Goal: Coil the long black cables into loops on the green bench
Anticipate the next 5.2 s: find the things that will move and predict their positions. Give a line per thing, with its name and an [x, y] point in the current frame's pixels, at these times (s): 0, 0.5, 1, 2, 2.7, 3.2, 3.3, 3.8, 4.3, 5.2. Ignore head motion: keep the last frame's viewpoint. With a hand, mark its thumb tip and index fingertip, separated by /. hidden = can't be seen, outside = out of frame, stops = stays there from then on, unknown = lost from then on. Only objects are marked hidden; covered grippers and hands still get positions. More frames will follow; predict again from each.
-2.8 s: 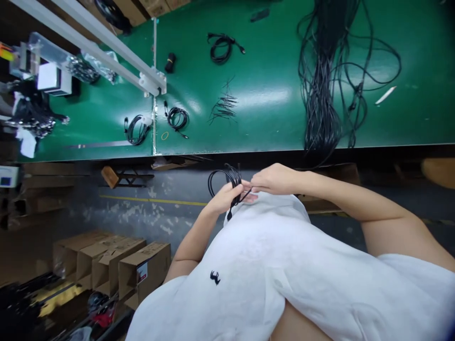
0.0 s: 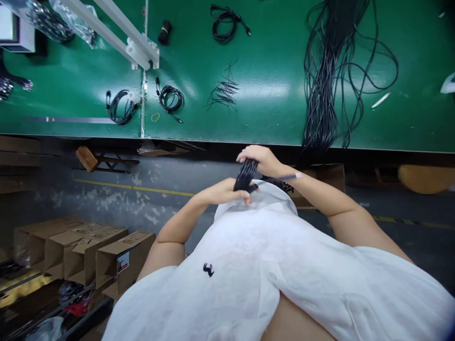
black USB cable: [246, 174] [225, 145] [242, 165] [241, 161] [206, 181] [197, 180] [193, 168] [194, 128] [207, 124] [193, 120]
left hand: [251, 198]/[251, 200] [220, 147]/[227, 157] [221, 151]/[234, 162] [233, 155]/[235, 166] [196, 182]/[206, 186] [189, 175]/[199, 180] [181, 168]/[192, 173] [187, 129]/[194, 136] [190, 114]/[199, 126] [172, 118]/[185, 126]
right hand: [238, 163]/[237, 163] [234, 140]/[239, 150] [239, 147]/[231, 147] [238, 148]/[233, 139] [203, 152]/[202, 159] [202, 170]/[198, 171] [196, 161]/[195, 160] [203, 129]/[209, 139] [203, 116]/[208, 118] [194, 114]/[196, 109]

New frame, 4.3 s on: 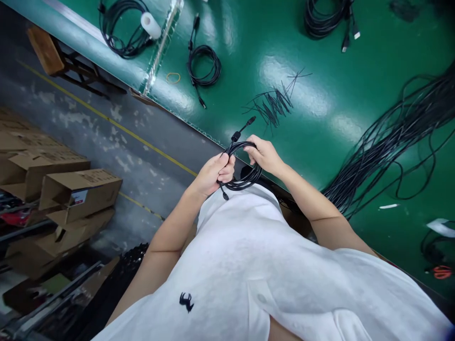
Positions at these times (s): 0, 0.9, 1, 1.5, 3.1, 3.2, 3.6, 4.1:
black USB cable: [240, 165] [226, 147] [223, 143] [217, 133] hidden hidden [240, 144] [211, 149]
black twist tie: hidden hidden hidden hidden [288, 108] [273, 132] [238, 156] hidden
left hand: [230, 151]/[231, 163] [204, 138]/[215, 153] [198, 134]/[211, 147] [200, 135]/[213, 149] unknown
right hand: [240, 150]/[244, 150] [232, 139]/[235, 125] [233, 134]/[237, 122] [231, 127]/[234, 139] [287, 117]/[286, 115] [274, 136]/[272, 133] [238, 152]/[238, 158] [218, 163]/[216, 165]

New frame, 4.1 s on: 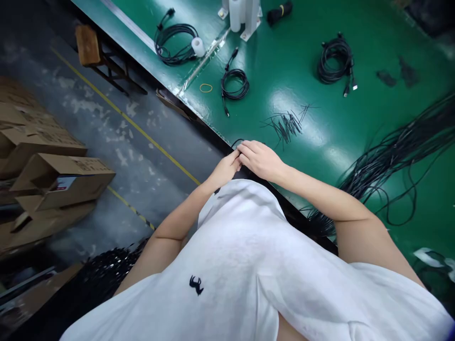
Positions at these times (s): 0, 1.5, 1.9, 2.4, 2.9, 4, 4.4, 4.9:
black USB cable: [237, 147] [250, 140] [256, 137] [261, 139] [258, 153] [257, 134] [244, 98] [236, 81]
left hand: [247, 157]/[246, 159] [247, 155]/[248, 149] [262, 154]/[256, 146] [275, 154]/[269, 137] [264, 151]/[263, 146] [243, 119]/[249, 126] [226, 90]/[235, 99] [231, 87]/[230, 86]
right hand: [242, 160]/[237, 163] [257, 143]/[258, 144] [265, 135]/[265, 136] [272, 133]/[270, 134] [267, 146]/[265, 148] [265, 125]/[263, 131] [258, 105]/[261, 105] [257, 168]/[256, 172]

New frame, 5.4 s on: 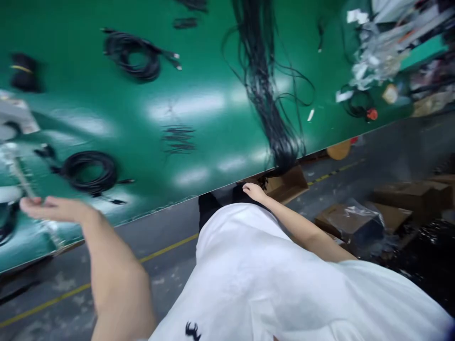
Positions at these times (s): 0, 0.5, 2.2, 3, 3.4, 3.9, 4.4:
black USB cable: hidden [262, 183] [282, 223] [220, 255] [264, 273] [263, 258] [235, 260]
left hand: [189, 159]/[183, 154] [265, 195]/[265, 189] [253, 246]/[255, 237] [189, 326]/[194, 304] [269, 273]/[270, 265] [262, 264]/[265, 259] [219, 265]/[225, 254]
right hand: [245, 190]/[244, 189] [265, 174]/[265, 179] [284, 233]/[271, 222] [274, 223]/[275, 222] [265, 259]/[266, 254] [265, 234]/[260, 231] [283, 240]/[282, 236]

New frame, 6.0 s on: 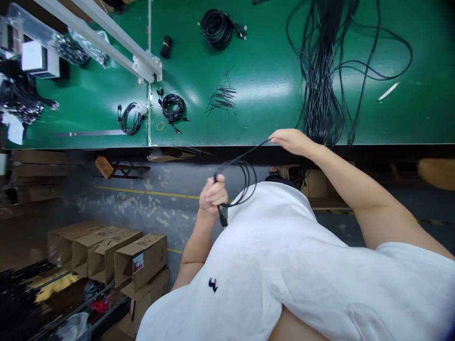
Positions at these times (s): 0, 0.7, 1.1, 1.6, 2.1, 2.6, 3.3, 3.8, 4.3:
black USB cable: [237, 182] [189, 182] [260, 182] [230, 180] [192, 177] [250, 177] [185, 176] [243, 177] [224, 182]
left hand: [212, 172]/[220, 178] [169, 174]/[167, 164] [249, 189]/[258, 189] [212, 168]/[222, 161] [178, 166]/[175, 157] [249, 190]/[258, 194] [155, 173]/[153, 162] [246, 189]/[255, 193] [204, 175]/[209, 161]
right hand: [276, 140]/[272, 144] [287, 181]/[282, 184] [258, 159]/[256, 167] [289, 145]/[287, 151] [287, 180]/[288, 184] [265, 164]/[267, 169] [290, 151]/[283, 155] [257, 174]/[262, 178] [287, 159]/[286, 161]

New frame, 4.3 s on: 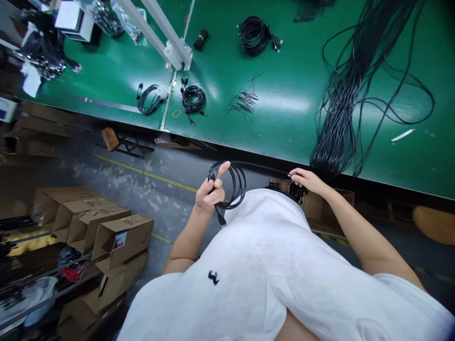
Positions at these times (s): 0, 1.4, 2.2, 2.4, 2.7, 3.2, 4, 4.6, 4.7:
black USB cable: [227, 184] [230, 171] [235, 185] [235, 171] [222, 157] [228, 144] [237, 122] [234, 146] [233, 149]
black twist tie: hidden hidden hidden hidden [258, 100] [260, 126] [243, 133] hidden hidden
left hand: [211, 173]/[219, 161] [225, 182]/[229, 186] [224, 184]/[230, 187] [227, 171]/[231, 177] [217, 158]/[221, 164] unknown
right hand: [292, 176]/[290, 177] [234, 172]/[237, 181] [232, 174]/[231, 178] [237, 163]/[233, 162] [259, 100]/[261, 101] [259, 124]/[259, 125] [244, 130]/[245, 135] [238, 141]/[241, 146] [239, 141]/[243, 144]

